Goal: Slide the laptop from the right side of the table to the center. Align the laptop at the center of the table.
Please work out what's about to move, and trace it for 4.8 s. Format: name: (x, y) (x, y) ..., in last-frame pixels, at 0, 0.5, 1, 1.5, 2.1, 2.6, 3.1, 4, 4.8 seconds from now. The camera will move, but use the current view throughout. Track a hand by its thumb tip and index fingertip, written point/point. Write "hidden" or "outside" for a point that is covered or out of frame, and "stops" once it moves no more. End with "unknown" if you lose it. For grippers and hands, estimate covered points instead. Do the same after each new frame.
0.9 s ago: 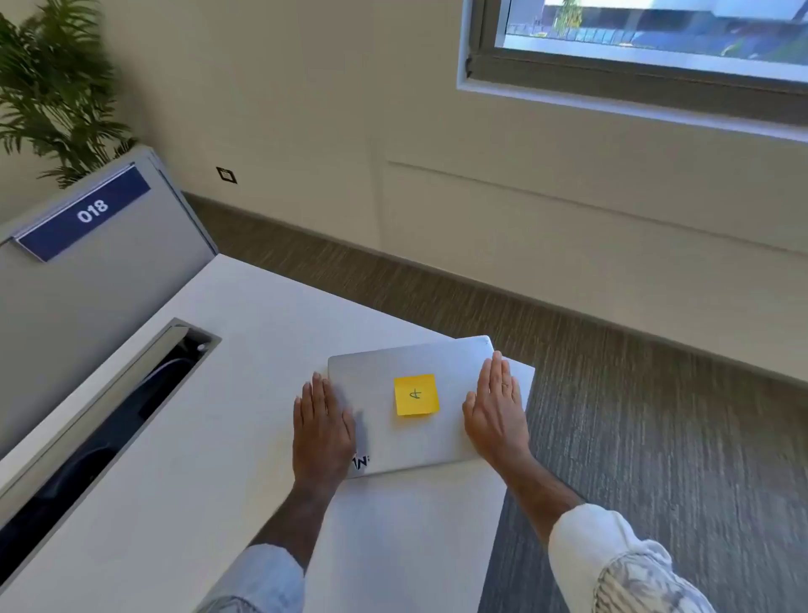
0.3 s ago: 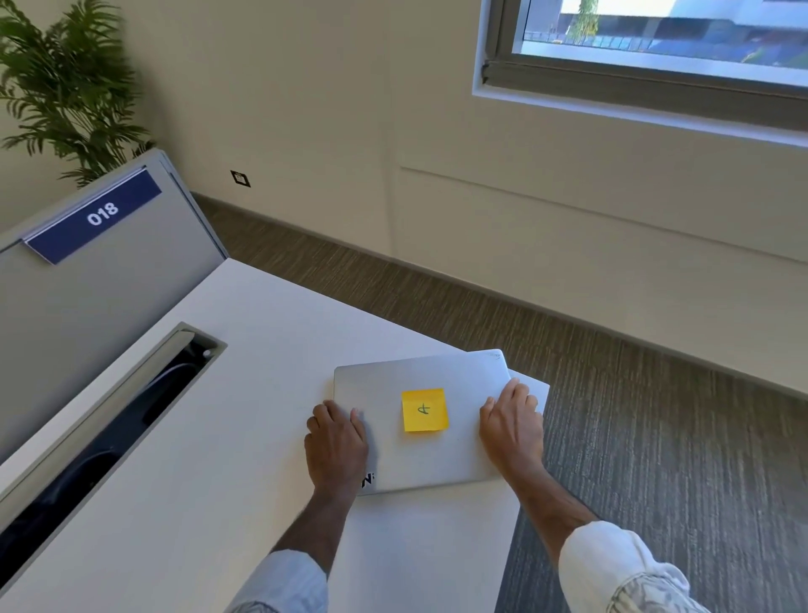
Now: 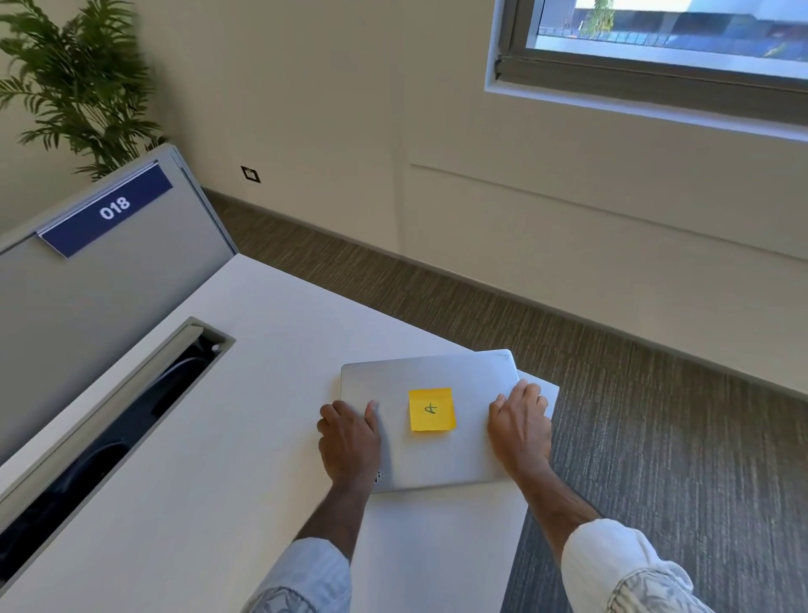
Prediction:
silver laptop with yellow sticky note: (432, 420) (427, 421) (384, 445) (275, 536) outside outside outside outside outside
left hand: (375, 407)/(347, 421) (368, 401)/(338, 421) (313, 421)/(277, 446) (169, 525)/(133, 558) outside outside outside outside outside
right hand: (503, 401)/(517, 403) (506, 391)/(511, 396) (467, 409)/(474, 416) (370, 477)/(382, 477) (202, 605)/(224, 596) outside outside outside outside

